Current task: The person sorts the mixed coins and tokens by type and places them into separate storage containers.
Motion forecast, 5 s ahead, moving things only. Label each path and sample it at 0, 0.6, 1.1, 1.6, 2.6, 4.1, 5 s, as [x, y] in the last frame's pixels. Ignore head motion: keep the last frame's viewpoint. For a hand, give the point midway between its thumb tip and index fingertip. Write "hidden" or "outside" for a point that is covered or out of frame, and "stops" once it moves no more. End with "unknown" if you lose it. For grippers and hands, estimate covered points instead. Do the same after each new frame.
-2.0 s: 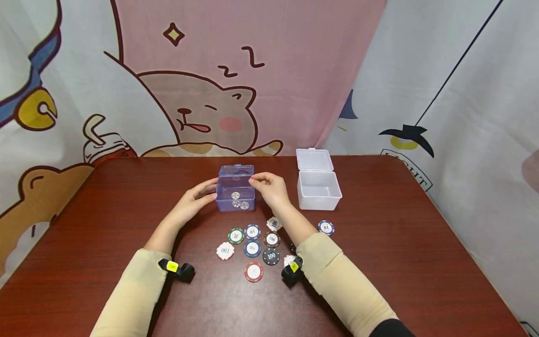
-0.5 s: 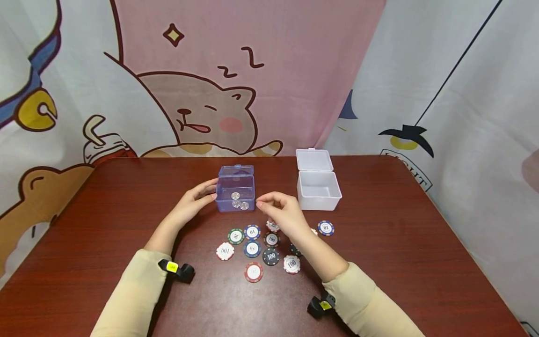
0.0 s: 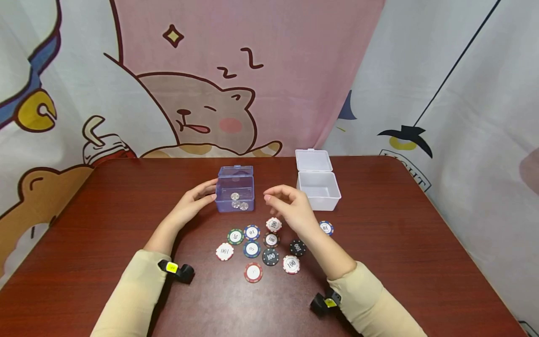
left hand: [222, 188] [222, 189] [222, 188] [222, 188] [222, 188] [220, 188] [216, 215]
right hand: [271, 196] [296, 176] [324, 163] [343, 160] [350, 176] [340, 181] [341, 183]

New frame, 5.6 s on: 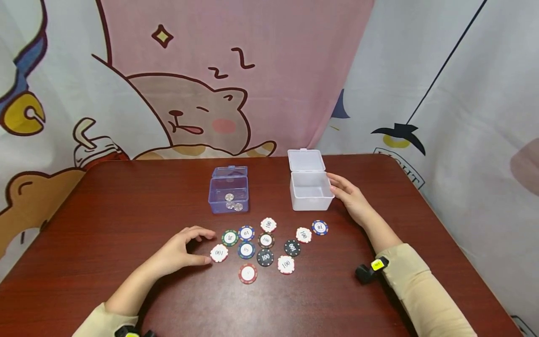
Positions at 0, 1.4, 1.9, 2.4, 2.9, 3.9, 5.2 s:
white 100 poker chip with red edge marks: [219, 253] [219, 253] [219, 253] [220, 254] [218, 253] [222, 246] [249, 229]
left hand: [219, 249] [221, 258] [224, 257] [225, 258] [224, 258] [226, 249] [255, 232]

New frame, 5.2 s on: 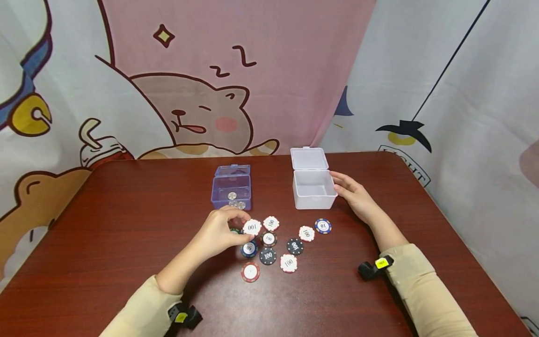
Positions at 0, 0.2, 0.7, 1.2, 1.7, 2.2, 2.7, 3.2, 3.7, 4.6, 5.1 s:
white 100 poker chip with red edge marks: [252, 227] [257, 224] [273, 214] [286, 206] [295, 195] [303, 184] [309, 182] [308, 183] [306, 185] [312, 190] [312, 190]
left hand: [258, 230] [263, 227] [278, 216] [292, 209] [301, 197] [310, 186] [315, 183] [315, 184] [315, 183] [308, 181] [300, 194]

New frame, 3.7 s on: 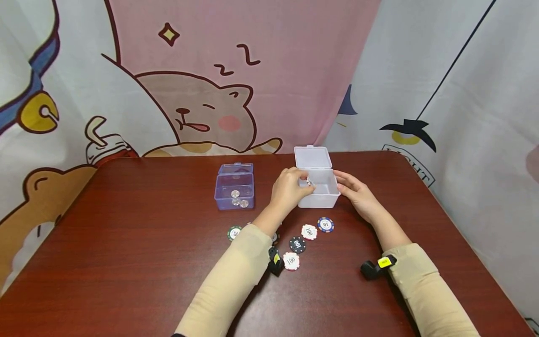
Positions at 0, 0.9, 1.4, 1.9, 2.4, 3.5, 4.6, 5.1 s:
left hand: [318, 182] [310, 179] [303, 192] [296, 204] [284, 216] [249, 233] [244, 239] [247, 240]

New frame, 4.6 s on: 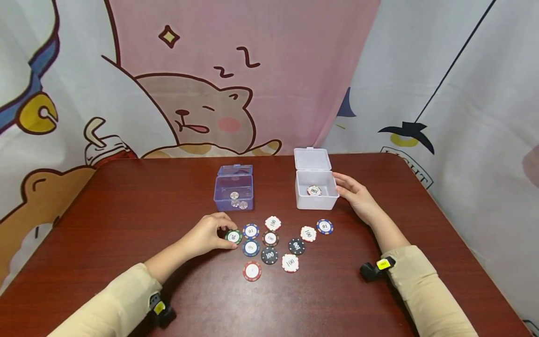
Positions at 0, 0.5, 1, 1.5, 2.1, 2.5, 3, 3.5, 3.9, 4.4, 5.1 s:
green poker chip: [233, 237] [237, 239] [244, 233] [256, 226] [271, 216] [279, 207] [291, 197] [295, 187] [298, 180] [303, 178] [305, 181]
left hand: [243, 240] [247, 242] [253, 236] [266, 229] [282, 219] [289, 209] [301, 198] [305, 187] [308, 180] [313, 178] [315, 180]

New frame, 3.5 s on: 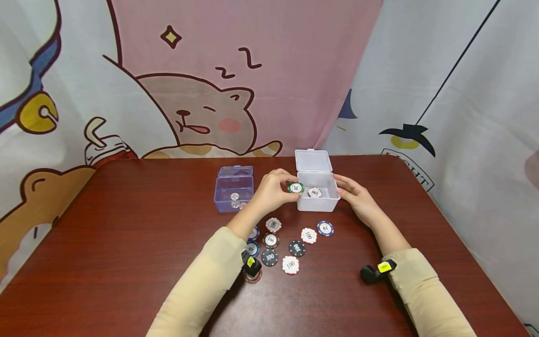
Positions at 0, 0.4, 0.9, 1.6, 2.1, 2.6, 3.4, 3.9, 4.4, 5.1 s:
green poker chip: [296, 188] [299, 182] [304, 179] [306, 182] [308, 195] stops
left hand: [306, 189] [309, 182] [314, 180] [316, 182] [316, 182] [313, 178] [310, 181] [305, 194] [292, 208] [271, 219]

